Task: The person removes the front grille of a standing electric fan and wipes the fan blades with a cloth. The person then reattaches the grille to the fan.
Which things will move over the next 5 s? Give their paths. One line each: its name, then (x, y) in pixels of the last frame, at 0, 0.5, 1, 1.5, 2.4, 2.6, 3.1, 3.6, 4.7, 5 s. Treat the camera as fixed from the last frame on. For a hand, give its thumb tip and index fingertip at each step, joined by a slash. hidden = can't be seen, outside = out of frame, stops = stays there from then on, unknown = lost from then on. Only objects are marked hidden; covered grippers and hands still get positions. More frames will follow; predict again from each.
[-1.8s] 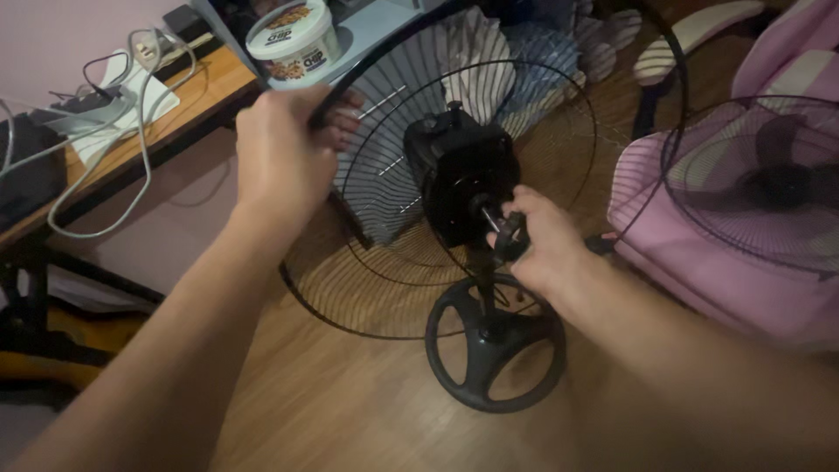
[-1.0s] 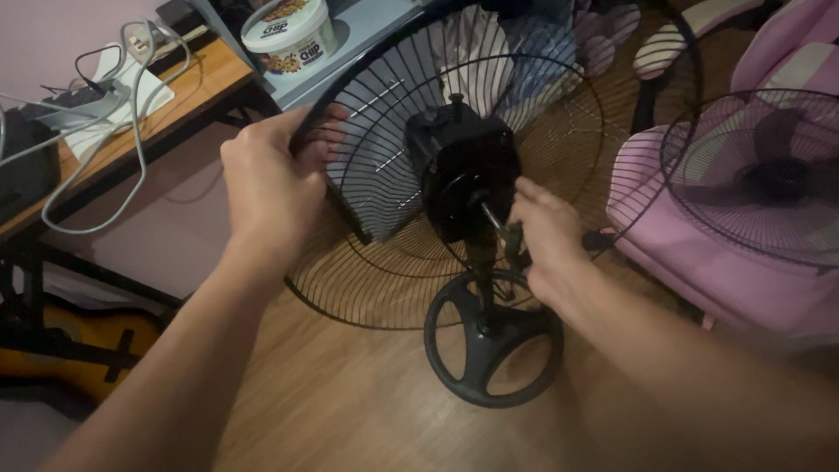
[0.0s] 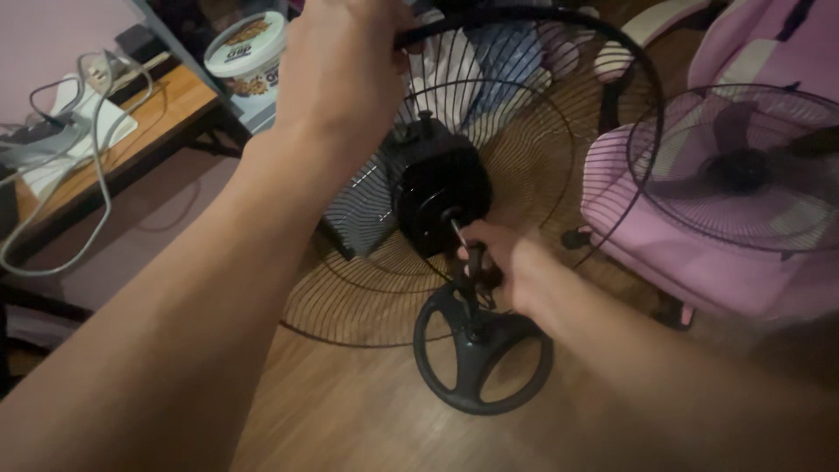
black wire rear fan grille: (452, 184) (442, 194) (437, 202) (446, 199) (442, 202) (438, 204) (438, 198) (439, 203) (427, 193) (427, 196)
black plastic locking ring nut: (481, 266) (495, 268) (492, 268) (469, 237) (431, 169) (436, 174) (445, 172) (447, 176) (473, 252) (474, 252)
left hand: (390, 58)/(400, 23) (403, 70)/(425, 20) (396, 62)/(430, 33) (395, 70)/(429, 43) (404, 97)/(425, 52) (408, 96)/(421, 64) (369, 136)/(390, 49) (309, 173)/(304, 158) (346, 69)/(348, 61) (347, 78)/(351, 65)
right hand: (458, 227)/(462, 234) (481, 238)/(496, 205) (466, 236)/(480, 200) (446, 196)/(467, 166) (417, 105)/(414, 111) (422, 110)/(426, 115) (437, 130)/(441, 108) (438, 131)/(443, 109) (455, 222)/(449, 192) (453, 221)/(446, 189)

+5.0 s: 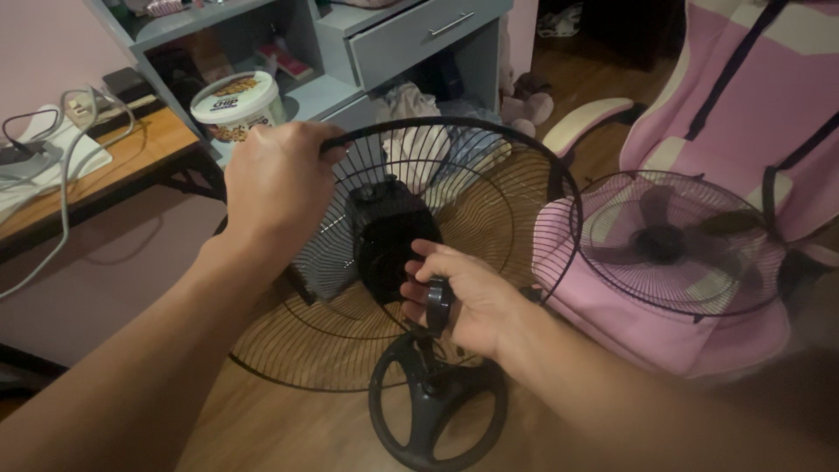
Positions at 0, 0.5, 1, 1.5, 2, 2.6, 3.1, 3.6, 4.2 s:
black wire rear fan grille: (400, 252) (396, 251) (399, 253) (400, 244) (402, 232) stops
black plastic locking ring nut: (439, 304) (442, 302) (447, 310) (450, 332) (449, 327) (432, 329) (420, 324) stops
left hand: (336, 147)/(341, 136) (330, 154)/(341, 140) (336, 154)/(347, 137) (334, 135)/(343, 126) (307, 131)/(318, 129) (345, 118)/(349, 111) (331, 126)/(336, 116) (342, 184)/(339, 107) (334, 199)/(313, 179)
right hand: (421, 275)/(416, 246) (425, 273)/(419, 245) (429, 281)/(425, 256) (431, 302)/(432, 285) (433, 299)/(440, 292) (418, 290)/(422, 257) (406, 290)/(417, 246) (404, 293)/(425, 245) (410, 293)/(431, 248)

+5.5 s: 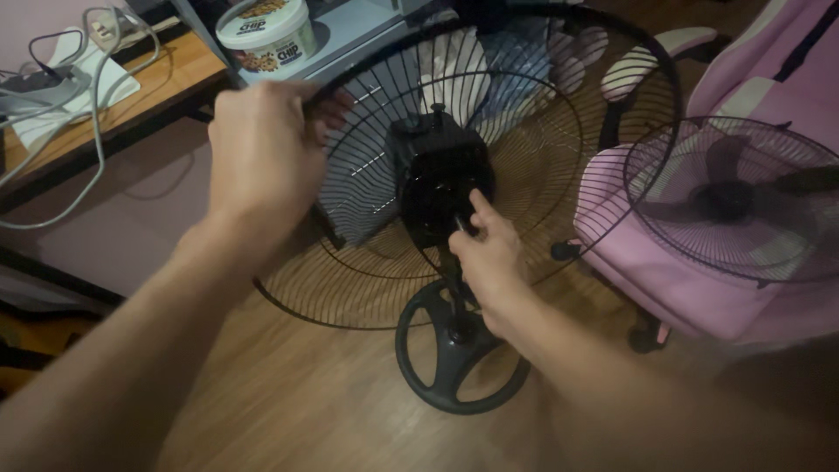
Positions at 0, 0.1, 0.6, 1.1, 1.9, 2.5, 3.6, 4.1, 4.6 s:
black wire rear fan grille: (459, 173) (455, 172) (455, 175) (454, 173) (459, 175) (457, 174) (446, 188) (443, 187) (439, 201)
left hand: (312, 117)/(338, 99) (307, 113)/(333, 96) (301, 113)/(331, 104) (302, 101)/(328, 97) (328, 120)/(332, 24) (449, 230)/(442, 220) (454, 210)/(469, 226) (454, 206)/(455, 229) (456, 212)/(456, 229)
right hand: (457, 242)/(476, 192) (457, 241)/(474, 192) (448, 245)/(475, 186) (450, 245)/(472, 190) (471, 233)/(478, 198) (474, 236)/(476, 204) (472, 240)/(475, 203) (475, 240)/(477, 207) (491, 251)/(482, 261)

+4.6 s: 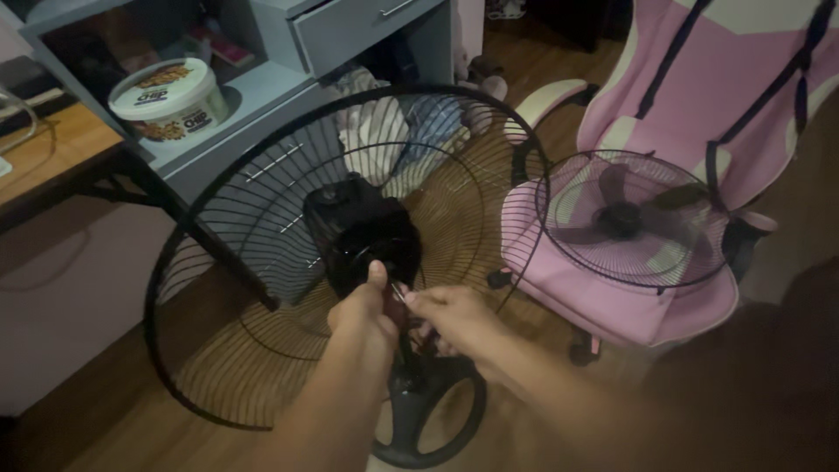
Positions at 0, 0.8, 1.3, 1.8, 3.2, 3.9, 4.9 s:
black wire rear fan grille: (357, 256) (345, 258) (347, 261) (347, 251) (353, 240) (363, 234) (378, 231)
black plastic locking ring nut: (427, 336) (451, 326) (436, 312) (461, 284) (463, 287) (435, 293) (406, 270)
left hand: (374, 265)/(378, 281) (371, 265)/(370, 281) (375, 265)/(378, 279) (373, 265)/(374, 282) (378, 264)/(378, 272) (386, 259)/(393, 265) (386, 252)/(395, 256)
right hand: (412, 300)/(406, 310) (456, 318)/(448, 298) (445, 298)/(440, 284) (481, 259)/(476, 268) (491, 279)/(462, 268) (426, 303)/(446, 272) (391, 286)/(418, 256)

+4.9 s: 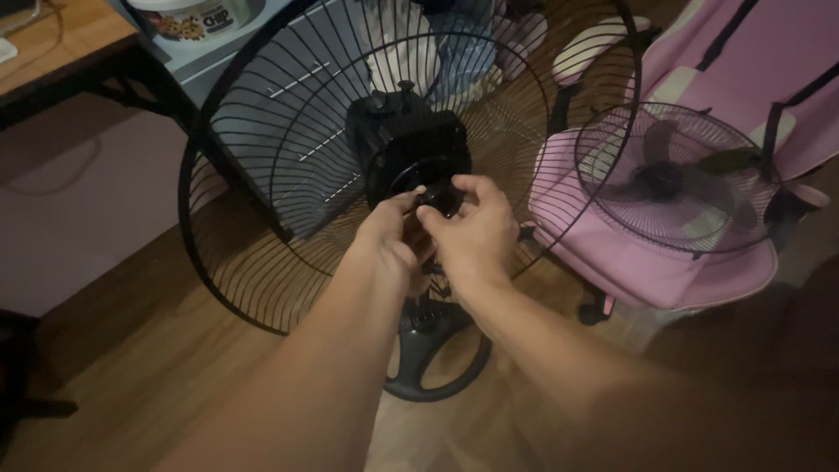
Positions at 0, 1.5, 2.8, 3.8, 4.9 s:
black wire rear fan grille: (412, 157) (432, 154) (427, 149) (430, 151) (430, 143)
black plastic locking ring nut: (442, 199) (447, 197) (447, 200) (445, 203) (477, 211)
left hand: (419, 182)/(427, 187) (422, 196)/(417, 209) (275, 191)/(227, 168) (234, 222)/(228, 191) (235, 225)/(229, 185)
right hand: (425, 215)/(456, 186) (424, 211)/(464, 168) (427, 188)/(463, 196) (429, 180)/(442, 198) (451, 198)/(461, 204)

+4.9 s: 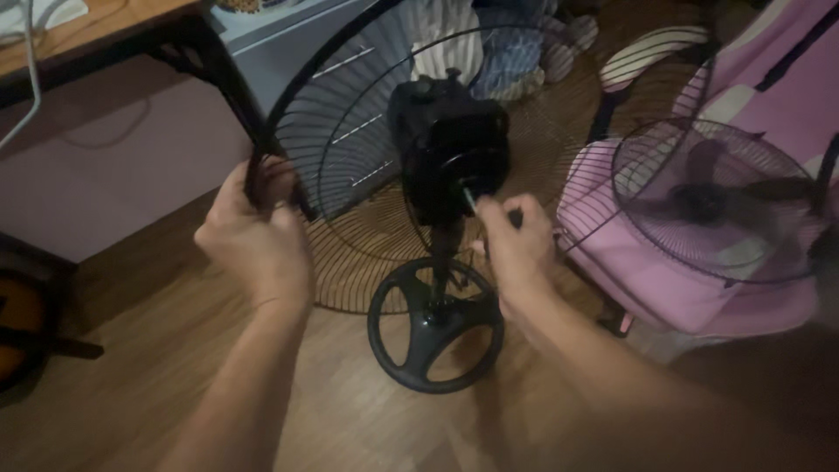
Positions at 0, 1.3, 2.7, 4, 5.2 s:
black wire rear fan grille: (472, 144) (499, 150) (511, 143) (479, 148) (485, 143)
left hand: (275, 198)/(275, 160) (310, 170)/(300, 137) (344, 120)/(357, 83) (294, 167)/(298, 142) (337, 70)/(370, 14)
right hand: (484, 202)/(493, 209) (482, 226)/(496, 190) (481, 223)/(497, 196) (486, 226)/(486, 177) (483, 222)/(485, 173)

